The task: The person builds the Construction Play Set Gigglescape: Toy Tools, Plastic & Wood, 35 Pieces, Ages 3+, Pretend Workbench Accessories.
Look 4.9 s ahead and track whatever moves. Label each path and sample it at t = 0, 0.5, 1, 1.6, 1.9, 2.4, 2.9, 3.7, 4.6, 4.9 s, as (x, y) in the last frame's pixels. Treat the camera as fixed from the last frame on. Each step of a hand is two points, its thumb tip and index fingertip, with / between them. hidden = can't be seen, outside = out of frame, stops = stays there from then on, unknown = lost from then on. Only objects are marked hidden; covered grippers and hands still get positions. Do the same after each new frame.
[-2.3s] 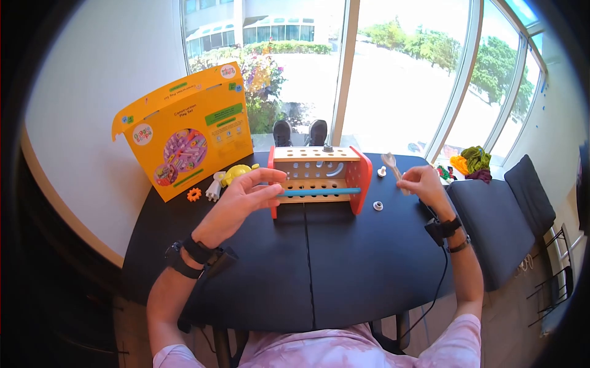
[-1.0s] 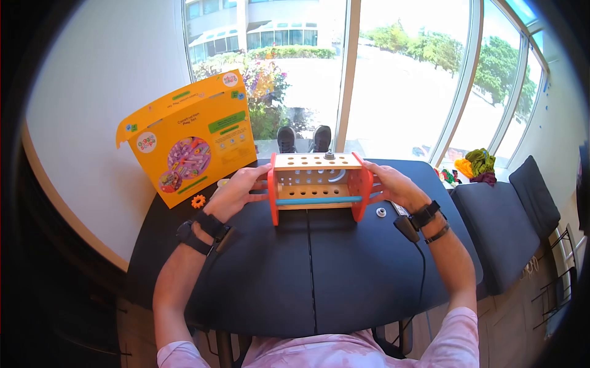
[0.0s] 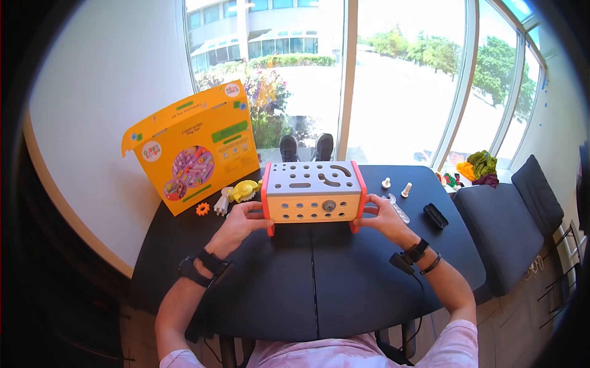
orange gear: (203, 209) (203, 209) (203, 209) (203, 209) (203, 208) (210, 201) (280, 209) (297, 207) stops
long white bolt: (407, 190) (405, 191) (404, 192) (404, 178) (393, 187) (373, 195) (333, 226) (299, 218) (300, 213) (301, 212)
left hand: (272, 224)/(271, 208) (252, 216)/(245, 199) (213, 192)/(208, 182) (202, 207)/(197, 199) (205, 213)/(200, 207) (205, 200)/(202, 196) (274, 209)/(274, 201) (291, 210)/(290, 204) (280, 195)/(284, 179) (280, 195)/(283, 179)
right hand: (355, 223)/(356, 204) (387, 198)/(388, 187) (405, 187)/(406, 185) (403, 178)/(398, 178) (397, 185)/(382, 183) (385, 194)/(376, 188) (343, 239)/(342, 227) (299, 224)/(305, 216) (300, 213)/(297, 189) (300, 214)/(301, 196)

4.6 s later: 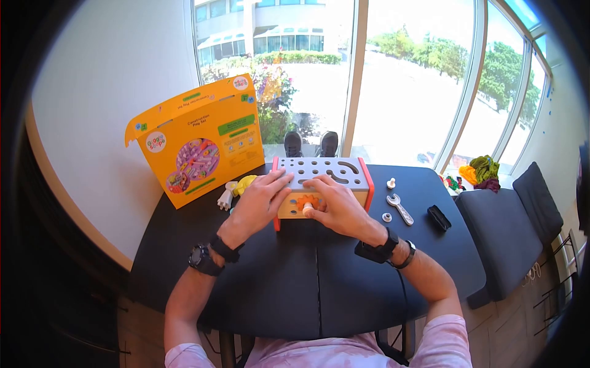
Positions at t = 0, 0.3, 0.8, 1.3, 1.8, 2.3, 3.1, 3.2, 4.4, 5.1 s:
white bolt with collar: (391, 183) (391, 183) (391, 183) (391, 183) (390, 184) (386, 158) (359, 173) stops
left hand: (288, 191)/(291, 175) (288, 190)/(290, 174) (288, 190)/(291, 174) (288, 190)/(291, 174) (288, 191)/(291, 174) (288, 192)/(291, 174) (289, 192)/(283, 183) stops
right hand: (308, 209)/(305, 185) (308, 210)/(309, 192) (357, 203)/(365, 207) (400, 183)/(399, 182) (393, 185)/(388, 183) (381, 160)/(382, 153) (358, 174)/(360, 172) (355, 174)/(364, 174) (358, 173)/(362, 172) (358, 178)/(358, 169)

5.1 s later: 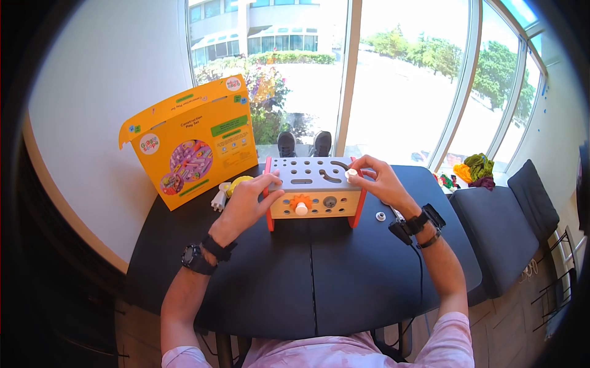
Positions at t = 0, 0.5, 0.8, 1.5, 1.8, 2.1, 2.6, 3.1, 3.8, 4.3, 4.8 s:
right hand: (350, 177)/(350, 169) (352, 179)/(350, 167) (354, 179)/(349, 167) (352, 181)/(348, 172) (352, 181)/(349, 172) (353, 181)/(349, 172) (353, 185)/(348, 169) (357, 192)/(350, 167) (393, 191)/(391, 185) (394, 200)/(393, 196) (393, 204)/(392, 200)

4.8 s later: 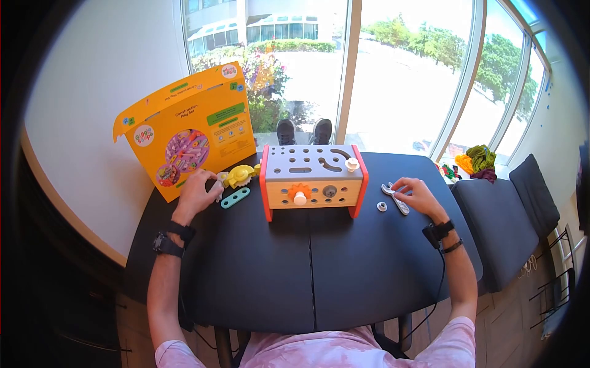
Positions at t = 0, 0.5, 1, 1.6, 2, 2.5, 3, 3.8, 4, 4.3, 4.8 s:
yellow toy circular saw: (237, 177) (237, 177) (237, 177) (237, 177) (237, 177) (237, 177) (237, 177) (249, 121) (278, 133) (285, 138) (284, 139)
left hand: (220, 188)/(214, 179) (246, 188)/(243, 160) (259, 185)/(269, 166) (273, 202)/(279, 180) (280, 210)/(287, 183) (274, 205)/(281, 179) (227, 185)/(215, 177) (245, 145)/(246, 147) (269, 149)/(269, 143) (273, 154)/(272, 145) (275, 155)/(271, 145)
right hand: (395, 194)/(393, 190) (387, 195)/(385, 188) (365, 181)/(362, 164) (366, 164)/(360, 153) (364, 159)/(358, 148) stops

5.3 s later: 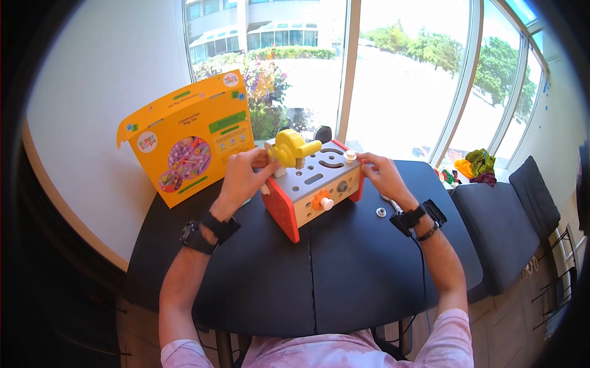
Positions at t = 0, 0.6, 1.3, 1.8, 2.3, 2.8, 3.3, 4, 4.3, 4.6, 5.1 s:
yellow toy circular saw: (289, 150) (290, 151) (290, 151) (290, 151) (290, 151) (290, 151) (290, 151) (290, 151) (290, 151) (295, 151) (294, 165)
teal three-hole strip: (239, 204) (239, 204) (239, 204) (239, 204) (238, 203) (238, 204) (256, 187) (294, 185) (296, 186) (301, 185) (301, 185)
left hand: (278, 165)/(272, 159) (280, 167)/(270, 161) (254, 162)/(251, 155) (233, 207)/(227, 197) (232, 216)/(225, 204) (230, 216)/(225, 208) (237, 197)/(243, 184) (284, 202)/(282, 179) (288, 204)/(284, 179) (287, 202)/(284, 177) (282, 200)/(271, 179)
right hand: (362, 166)/(355, 154) (362, 167)/(356, 156) (369, 167)/(364, 156) (381, 200)/(379, 197) (385, 204)/(383, 199) (386, 204)/(383, 199) (375, 181)/(374, 179) (318, 196)/(316, 187) (320, 192)/(317, 183) (332, 175)/(327, 150) (332, 194)/(321, 184)

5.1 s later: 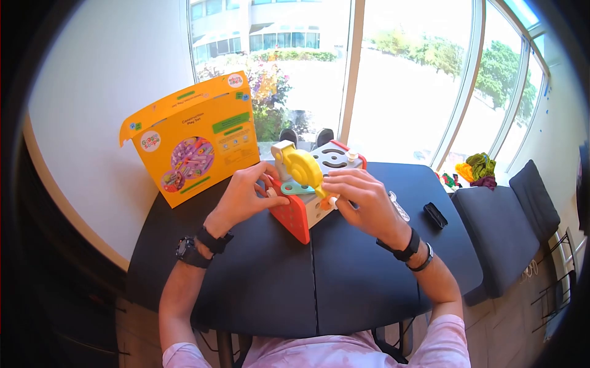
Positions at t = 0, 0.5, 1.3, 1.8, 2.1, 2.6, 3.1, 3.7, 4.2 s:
gray toy wrench: (397, 206) (397, 206) (397, 206) (397, 206) (385, 212) (374, 217) (363, 226) (349, 213) (337, 211)
yellow toy circular saw: (299, 167) (301, 160) (303, 152) stops
small gray nut: (383, 215) (383, 215) (383, 215) (332, 222) stops
left hand: (286, 202)/(276, 180) (288, 201)/(276, 181) (291, 203)/(277, 180) (292, 201)/(277, 180) (290, 200)/(277, 178) (260, 195)/(253, 174) (256, 194)/(249, 178) (258, 195)/(250, 181) (257, 197)/(251, 184)
right hand: (336, 196)/(326, 186) (342, 185)/(327, 160) (390, 213)/(386, 210) (343, 238)/(330, 225) (382, 205)/(378, 197) (380, 219)/(371, 214) (361, 225)/(372, 219) (361, 218)/(354, 215) (347, 222)/(336, 214)

